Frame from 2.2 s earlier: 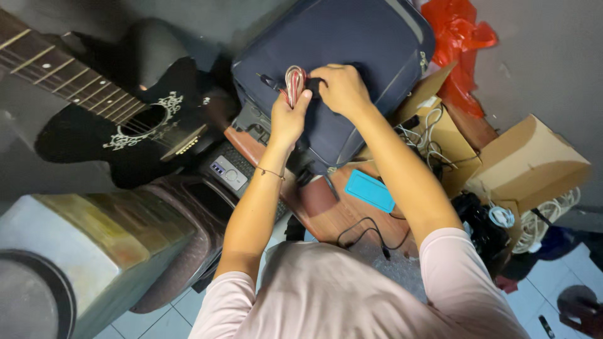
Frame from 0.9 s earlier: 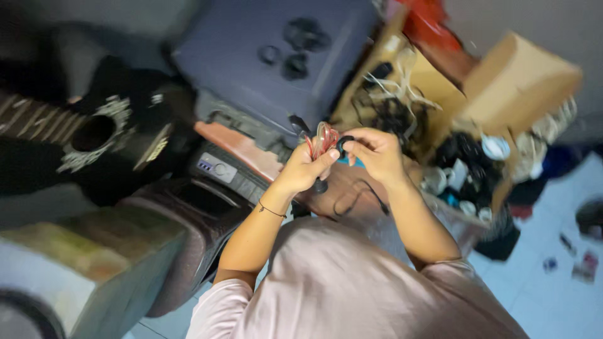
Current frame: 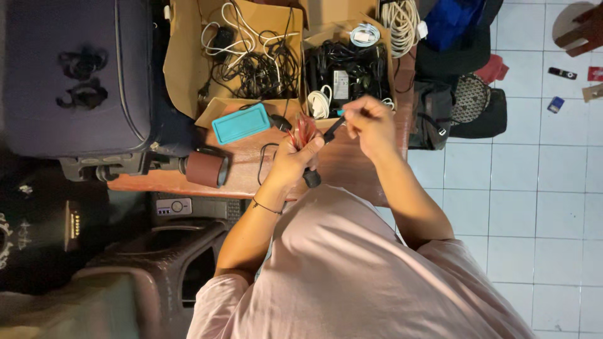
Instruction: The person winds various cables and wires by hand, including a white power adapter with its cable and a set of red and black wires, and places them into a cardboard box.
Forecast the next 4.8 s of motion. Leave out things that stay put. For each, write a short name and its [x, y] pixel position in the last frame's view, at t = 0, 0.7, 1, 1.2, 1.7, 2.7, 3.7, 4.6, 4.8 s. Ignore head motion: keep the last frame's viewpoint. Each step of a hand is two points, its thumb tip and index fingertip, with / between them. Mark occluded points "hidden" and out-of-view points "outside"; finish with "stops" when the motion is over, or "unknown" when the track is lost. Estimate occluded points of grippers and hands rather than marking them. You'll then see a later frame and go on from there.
red and black coiled wire bundle: [304, 138] [306, 147] [304, 143] [319, 137] [338, 129] [344, 126] [365, 163] [342, 150] [342, 155]
black velcro strap: [334, 128] [332, 155] [330, 153] [330, 148] [338, 132] [333, 132] [352, 156] [342, 153] [343, 157]
left hand: [319, 140]/[316, 140] [322, 153]/[316, 155] [315, 147]/[313, 149] [318, 145]/[308, 144] [342, 148]/[327, 120] [337, 129]/[333, 127] [361, 177]/[356, 167] [345, 157]/[333, 146] [347, 165]/[332, 151]
right hand: [348, 112]/[347, 110] [342, 157]/[339, 152] [342, 166]/[335, 154] [337, 154]/[337, 152] [343, 134]/[348, 127] [344, 146]/[354, 136] [356, 152]/[345, 152] [353, 166]/[353, 159] [354, 160]/[354, 156]

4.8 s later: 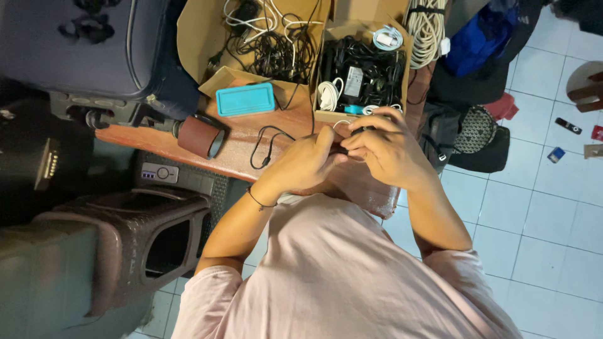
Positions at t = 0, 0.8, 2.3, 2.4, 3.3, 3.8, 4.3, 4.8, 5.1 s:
red and black coiled wire bundle: [339, 146] [334, 143] [341, 150] [342, 150] [338, 153] [343, 134] [339, 53] hidden hidden
left hand: [343, 157]/[330, 140] [334, 144]/[326, 132] [347, 163]/[341, 151] [344, 163]/[342, 153] [328, 160]/[332, 156] [320, 150]/[315, 132] [312, 141]/[311, 137] [292, 126]/[293, 123] [285, 122]/[286, 120]
right hand: [350, 151]/[351, 147] [350, 146]/[351, 144] [343, 132]/[344, 129] [345, 133]/[345, 129] [342, 151]/[341, 147] [344, 144]/[346, 144] [337, 64]/[346, 61] [322, 44]/[338, 12] [337, 55]/[342, 30]

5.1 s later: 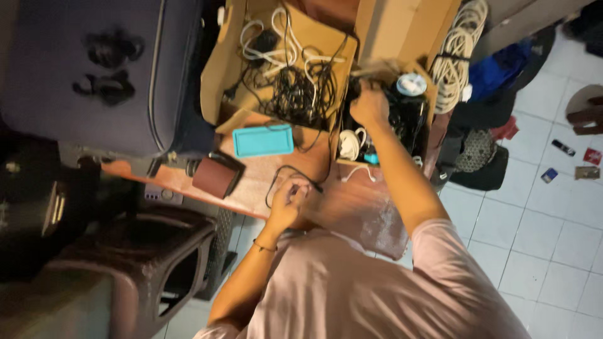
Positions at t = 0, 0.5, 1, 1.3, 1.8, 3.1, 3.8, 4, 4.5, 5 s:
long thin black cable: hidden hidden [304, 107] [309, 101] [338, 155] [345, 209] [341, 199] [352, 193] [331, 207] [299, 204]
left hand: [306, 185]/[308, 182] [301, 178]/[302, 174] [284, 170]/[285, 166] [280, 170]/[281, 166] [314, 165]/[296, 127] [258, 231]/[256, 227] [249, 201]/[256, 190] [247, 188]/[251, 179] [272, 179]/[277, 176] [295, 194]/[286, 183]
right hand: [356, 100]/[364, 74] [362, 91]/[367, 78] [298, 105]/[294, 98] [307, 96]/[303, 95] [355, 161]/[354, 170] [411, 188]/[412, 176] [441, 195]/[430, 195] [529, 217]/[512, 227] [405, 199]/[399, 190] [311, 202]/[313, 201]

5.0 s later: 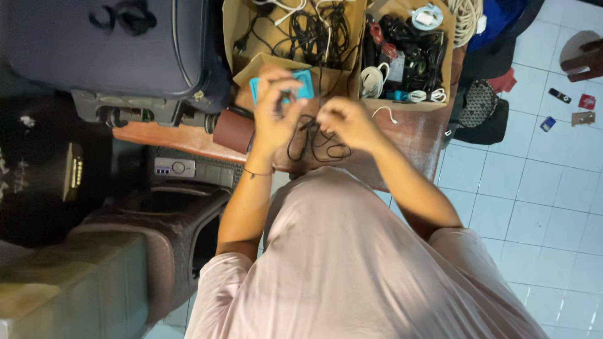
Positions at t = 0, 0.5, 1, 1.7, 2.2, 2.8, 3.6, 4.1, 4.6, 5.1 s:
long thin black cable: [309, 115] [362, 60] [343, 101] [302, 103] [290, 114] [276, 125] [305, 116] [285, 114] [299, 118] [301, 115]
left hand: [306, 98]/[297, 82] [307, 101]/[310, 103] [257, 93]/[259, 99] [296, 120]/[307, 92] [258, 102]/[272, 102] [268, 98]/[275, 94] [307, 115]/[310, 113] [271, 101]/[288, 100] [295, 102]/[307, 110] [314, 116]/[317, 111]
right hand: [319, 119]/[320, 120] [488, 31]/[480, 34] [460, 87]/[455, 80] [319, 118]/[316, 115] [319, 116]/[312, 116] [332, 140]/[325, 142] [317, 115]/[317, 110] [305, 132]/[305, 109] [316, 121]/[317, 116] [331, 112]/[329, 109]

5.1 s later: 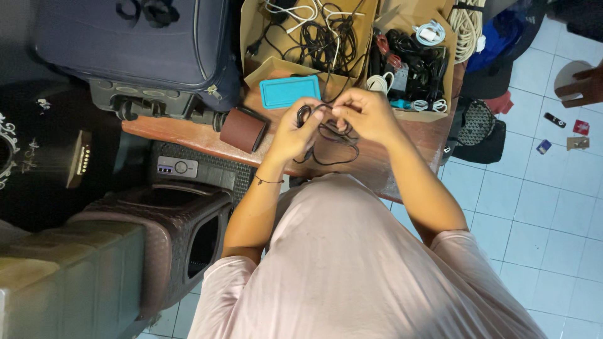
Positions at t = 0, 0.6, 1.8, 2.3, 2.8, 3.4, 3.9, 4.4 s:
long thin black cable: [307, 114] [282, 101] [318, 123] [323, 116] [298, 103] [294, 103] [293, 108] [301, 115]
left hand: [320, 114]/[322, 109] [274, 81]/[288, 86] [329, 126]/[323, 125] [326, 113]/[327, 119] [301, 89]/[303, 105] [309, 99]/[302, 107] [283, 87]/[295, 95] [304, 102]/[318, 112]
right hand: [335, 111]/[334, 109] [312, 130]/[311, 117] [347, 100]/[347, 96] [343, 108]/[341, 106] [353, 158]/[343, 164] [314, 126]/[318, 120] [308, 140]/[310, 134] [339, 121]/[341, 116]

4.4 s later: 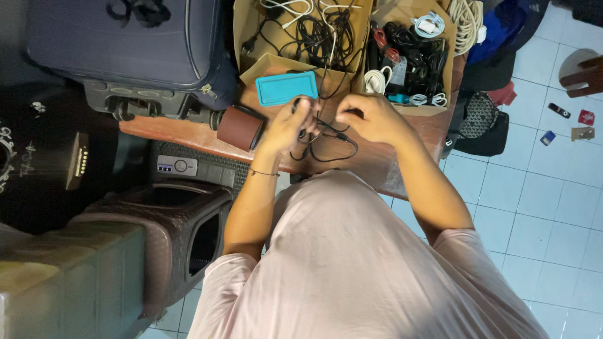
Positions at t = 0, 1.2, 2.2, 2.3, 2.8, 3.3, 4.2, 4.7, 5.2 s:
long thin black cable: [301, 113] [283, 105] [312, 113] [308, 112] [277, 133] [292, 126] [298, 125] [307, 109] [300, 116]
short black USB cable: [327, 143] [327, 143] [327, 143] [327, 143] [317, 124] [317, 142] [319, 121] [322, 149] [331, 135]
left hand: [304, 99]/[318, 109] [266, 78]/[283, 89] [332, 133]/[325, 97] [332, 127]/[325, 93] [294, 133]/[293, 127] [310, 135]/[302, 126] [315, 133]/[309, 135] [320, 108]/[320, 121] [319, 121]/[316, 123]
right hand: [339, 119]/[342, 113] [315, 132]/[311, 123] [315, 120]/[311, 101] [311, 119]/[311, 105] [314, 153]/[304, 147] [316, 130]/[312, 122] [360, 78]/[360, 77] [323, 136]/[328, 126] [328, 115]/[326, 109]

